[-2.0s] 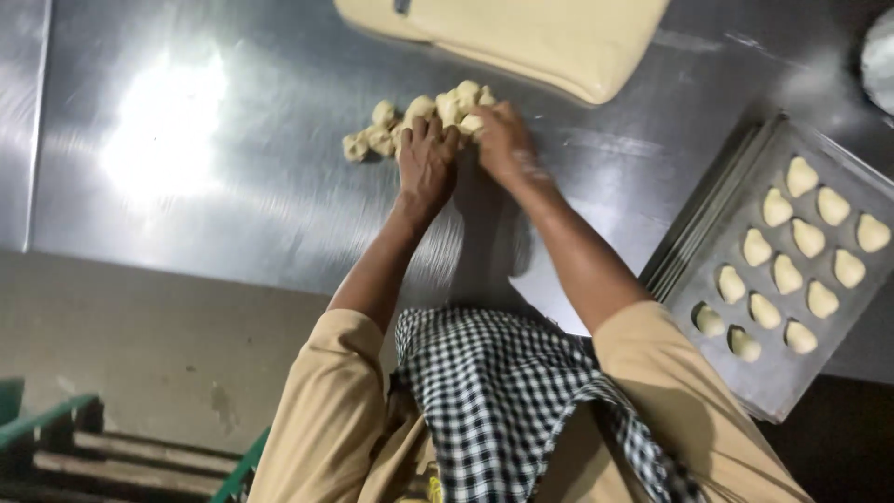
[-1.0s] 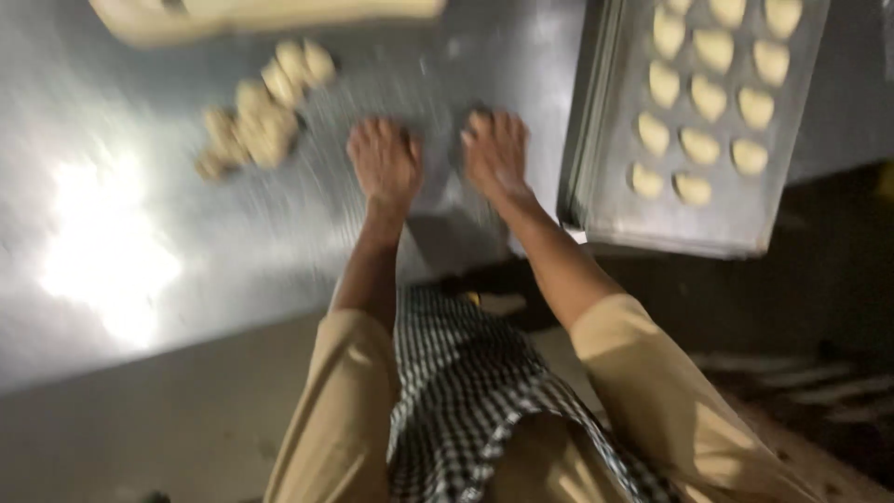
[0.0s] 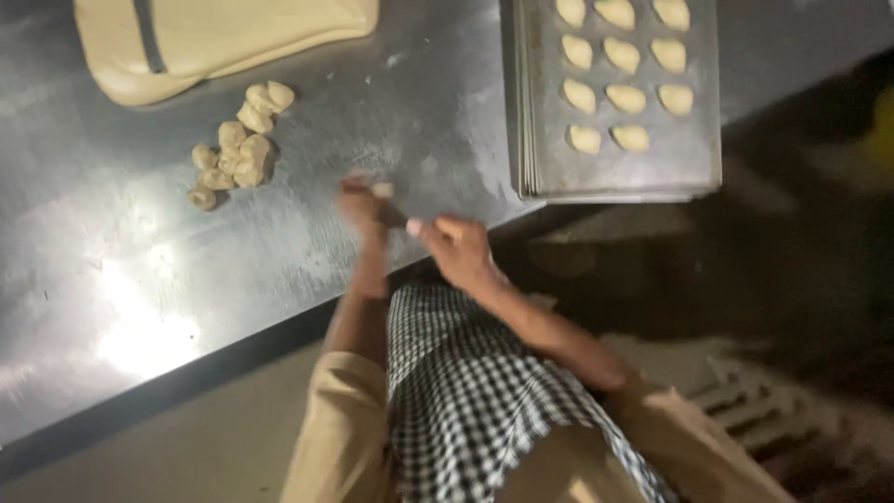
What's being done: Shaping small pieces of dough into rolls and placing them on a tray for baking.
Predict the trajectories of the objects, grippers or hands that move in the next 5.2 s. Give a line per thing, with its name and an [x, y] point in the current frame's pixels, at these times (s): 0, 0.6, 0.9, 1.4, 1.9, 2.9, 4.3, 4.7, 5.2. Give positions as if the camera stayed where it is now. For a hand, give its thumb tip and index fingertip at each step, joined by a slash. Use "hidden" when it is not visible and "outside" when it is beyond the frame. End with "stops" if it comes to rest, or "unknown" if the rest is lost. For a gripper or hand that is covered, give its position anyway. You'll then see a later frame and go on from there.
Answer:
small dough piece: [433, 181] [432, 152] [437, 150] [446, 146] hidden hidden hidden hidden hidden
left hand: [389, 193]/[380, 192] [358, 168]/[344, 166] [390, 167]/[381, 159] [347, 172]/[337, 169] [385, 185]/[380, 175] [371, 194]/[366, 185] [370, 102]/[367, 94] [374, 166]/[371, 154] [363, 135]/[361, 125]
right hand: [427, 218]/[447, 240] [432, 154]/[432, 144] [419, 164]/[418, 153] [446, 150]/[447, 133] [431, 172]/[427, 147] [441, 188]/[435, 169] [462, 116]/[476, 101] [453, 167]/[460, 153] [467, 120]/[481, 105]

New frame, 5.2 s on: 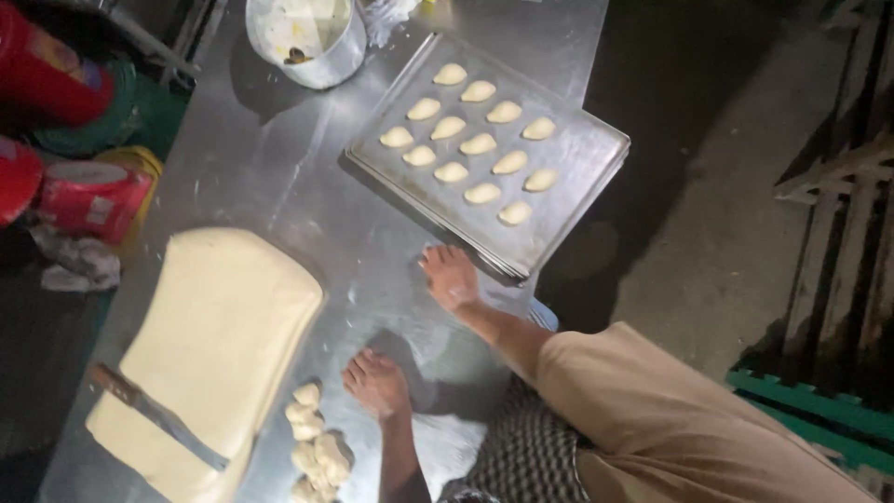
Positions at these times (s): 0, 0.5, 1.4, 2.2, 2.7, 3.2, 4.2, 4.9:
small dough piece: hidden [453, 309] [428, 292] hidden hidden hidden hidden [580, 135]
left hand: [376, 357]/[369, 353] [395, 375]/[380, 372] [397, 442]/[366, 447] [403, 437]/[368, 440] [399, 436]/[366, 440] [400, 436]/[369, 442] [393, 437]/[367, 440] [479, 347]/[460, 348]
right hand: [426, 277]/[424, 259] [466, 327]/[450, 309] [427, 300]/[430, 293] [426, 275]/[413, 262] [429, 276]/[414, 257] [432, 277]/[420, 258] [441, 283]/[432, 263] [572, 151]/[573, 127]

